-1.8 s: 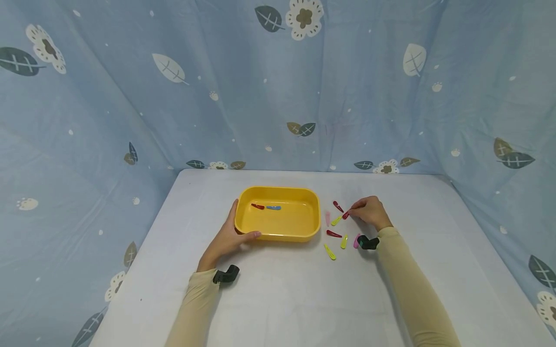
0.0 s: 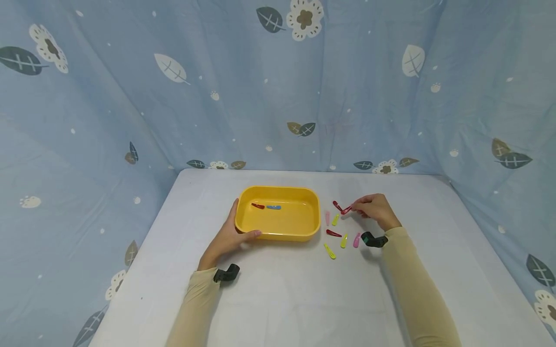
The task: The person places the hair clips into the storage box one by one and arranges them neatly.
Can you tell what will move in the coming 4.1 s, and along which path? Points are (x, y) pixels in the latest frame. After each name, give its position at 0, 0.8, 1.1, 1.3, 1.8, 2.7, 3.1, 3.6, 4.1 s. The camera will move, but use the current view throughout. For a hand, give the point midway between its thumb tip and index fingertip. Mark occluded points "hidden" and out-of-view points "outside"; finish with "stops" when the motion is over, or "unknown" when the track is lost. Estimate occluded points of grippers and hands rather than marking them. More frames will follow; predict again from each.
red hair clip: (346, 210) (335, 201) (328, 197) (323, 196) (312, 194) (299, 195) (294, 196) (290, 199) (288, 204)
right hand: (352, 206) (342, 198) (334, 194) (329, 192) (319, 190) (305, 192) (300, 193) (295, 197) (291, 201)

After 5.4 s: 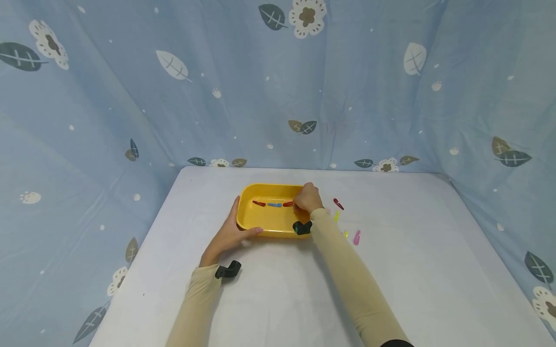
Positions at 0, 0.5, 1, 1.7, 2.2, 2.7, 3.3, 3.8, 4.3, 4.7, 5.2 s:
right hand: (294, 205) (296, 204) (296, 201) (320, 190) (353, 203) (361, 216) (360, 230) (359, 234) stops

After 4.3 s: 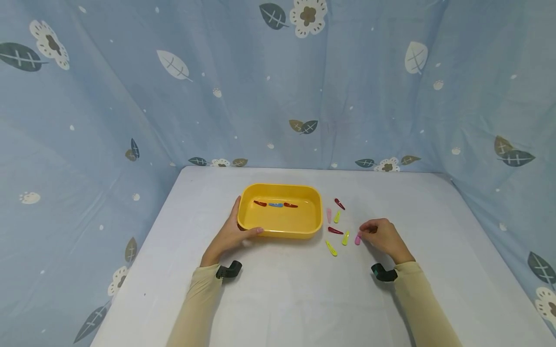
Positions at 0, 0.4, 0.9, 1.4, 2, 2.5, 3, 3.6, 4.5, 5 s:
bright pink hair clip: (358, 239) (359, 239) (358, 240) (358, 240) (358, 240) (358, 236) (356, 229) (354, 220) (336, 212) (328, 206)
right hand: (360, 236) (360, 237) (360, 238) (360, 239) (362, 236) (363, 232) (363, 224) (360, 216) (343, 207) (335, 203)

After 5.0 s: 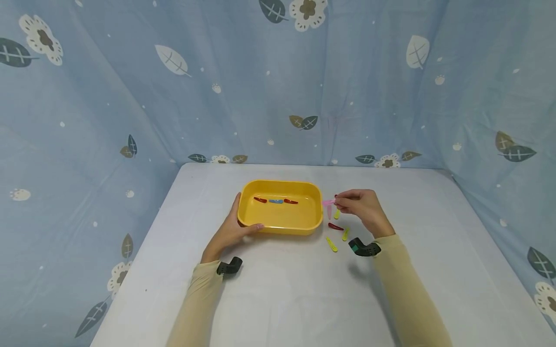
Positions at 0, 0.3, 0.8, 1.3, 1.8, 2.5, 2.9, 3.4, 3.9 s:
bright pink hair clip: (328, 202) (321, 198) (313, 196) (301, 194) (290, 191) (276, 191) (270, 192) (264, 194) (260, 199)
right hand: (335, 199) (329, 196) (319, 193) (307, 192) (296, 189) (280, 189) (274, 192) (267, 194) (263, 198)

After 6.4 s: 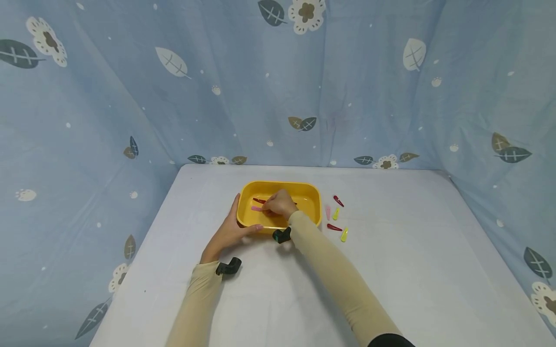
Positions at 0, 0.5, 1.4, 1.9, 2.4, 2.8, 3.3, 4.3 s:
right hand: (259, 210) (264, 204) (325, 191) (345, 210) (346, 225) (346, 229) stops

